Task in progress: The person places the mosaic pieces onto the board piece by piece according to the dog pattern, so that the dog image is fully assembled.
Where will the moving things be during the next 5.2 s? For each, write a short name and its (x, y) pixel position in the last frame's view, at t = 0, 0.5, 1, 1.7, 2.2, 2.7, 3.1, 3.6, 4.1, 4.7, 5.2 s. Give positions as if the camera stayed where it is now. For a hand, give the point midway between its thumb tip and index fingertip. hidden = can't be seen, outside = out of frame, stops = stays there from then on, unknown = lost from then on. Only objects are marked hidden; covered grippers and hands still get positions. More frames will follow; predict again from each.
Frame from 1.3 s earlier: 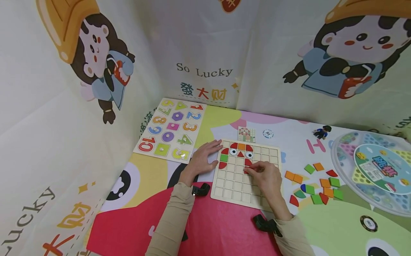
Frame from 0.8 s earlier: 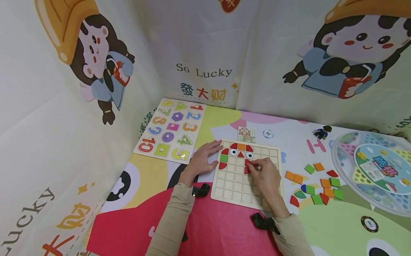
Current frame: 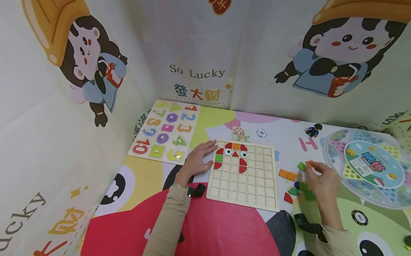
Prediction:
red quarter-circle tile: (318, 170) (315, 170) (277, 165) (228, 158) stops
red quarter-circle tile: (288, 198) (288, 198) (288, 198) (288, 198) (288, 198) (288, 198) (288, 196) (290, 190) (229, 168) (226, 167) (226, 166)
right hand: (310, 166) (318, 171) unknown

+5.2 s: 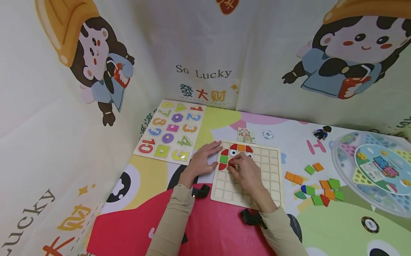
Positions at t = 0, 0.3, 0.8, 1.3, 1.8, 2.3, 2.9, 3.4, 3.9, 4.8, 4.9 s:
orange square tile: (298, 179) (298, 179) (298, 178) (260, 165) (239, 170) stops
green square tile: (310, 169) (310, 169) (310, 169) (310, 169) (310, 169) (310, 169) (311, 171) (262, 174) (238, 178) stops
right hand: (229, 167) (259, 164) (294, 179) (263, 169) (242, 175) (259, 167) (311, 174) (262, 177) (237, 185) (311, 192) (307, 189)

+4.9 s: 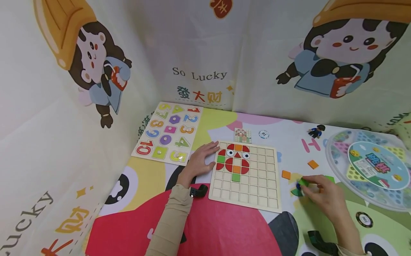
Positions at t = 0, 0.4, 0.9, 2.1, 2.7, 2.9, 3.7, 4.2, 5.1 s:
green square tile: (302, 183) (244, 185) (235, 186) stops
green square tile: (312, 198) (312, 198) (312, 198) (299, 193) (235, 195) stops
orange square tile: (286, 175) (286, 175) (286, 175) (286, 175) (286, 175) (286, 175) (286, 175) (286, 175) (261, 172)
right hand: (302, 186) (245, 191) (237, 192) (301, 199) (235, 202) (234, 202) (234, 199) (246, 190) (262, 177)

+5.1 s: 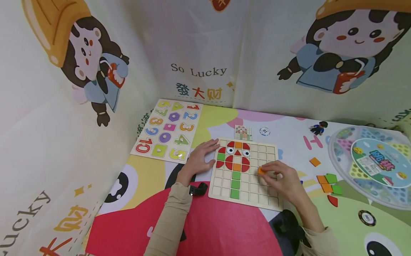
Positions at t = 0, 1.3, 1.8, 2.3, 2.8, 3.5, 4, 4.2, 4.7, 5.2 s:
orange square tile: (261, 171) (245, 177) stops
orange square tile: (315, 161) (313, 166) (265, 175) (254, 179) stops
orange square tile: (322, 179) (322, 179) (322, 179) (322, 179) (322, 178) (285, 172) (245, 185) stops
right hand: (263, 176) (315, 167) (268, 177) (253, 184) (324, 177) (282, 174) (241, 186) (241, 187) (305, 174) (324, 186)

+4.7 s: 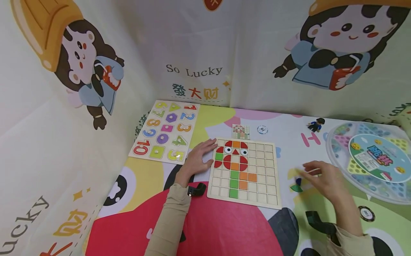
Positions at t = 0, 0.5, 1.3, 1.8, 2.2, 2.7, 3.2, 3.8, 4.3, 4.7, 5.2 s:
orange square tile: (324, 184) (323, 182) (254, 186) stops
dark green quarter-circle tile: (296, 188) (296, 188) (296, 188) (295, 187) (295, 187) (295, 180) (260, 178) stops
green square tile: (321, 174) (321, 174) (321, 174) (321, 174) (321, 174) (321, 174) (321, 174) (317, 173) (318, 175) (266, 189) (262, 187)
right hand: (302, 172) (322, 183) (253, 187) (271, 177) (297, 189) (297, 183) (262, 178) (318, 175) (321, 175) (270, 186) (262, 193)

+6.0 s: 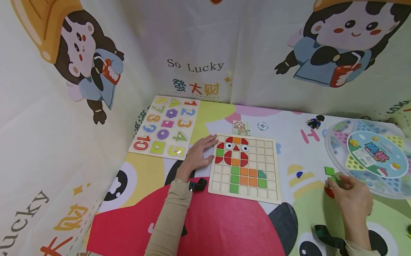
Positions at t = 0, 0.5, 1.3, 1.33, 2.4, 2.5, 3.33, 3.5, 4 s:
green square tile: (335, 180) (322, 176) (262, 191) stops
red quarter-circle tile: (329, 192) (329, 192) (329, 192) (329, 192) (329, 190) (329, 189) (300, 167) (275, 156) (252, 148)
right hand: (338, 178) (322, 178) (265, 191) (265, 192) (316, 180) (329, 187) (307, 167) (282, 155) (257, 149)

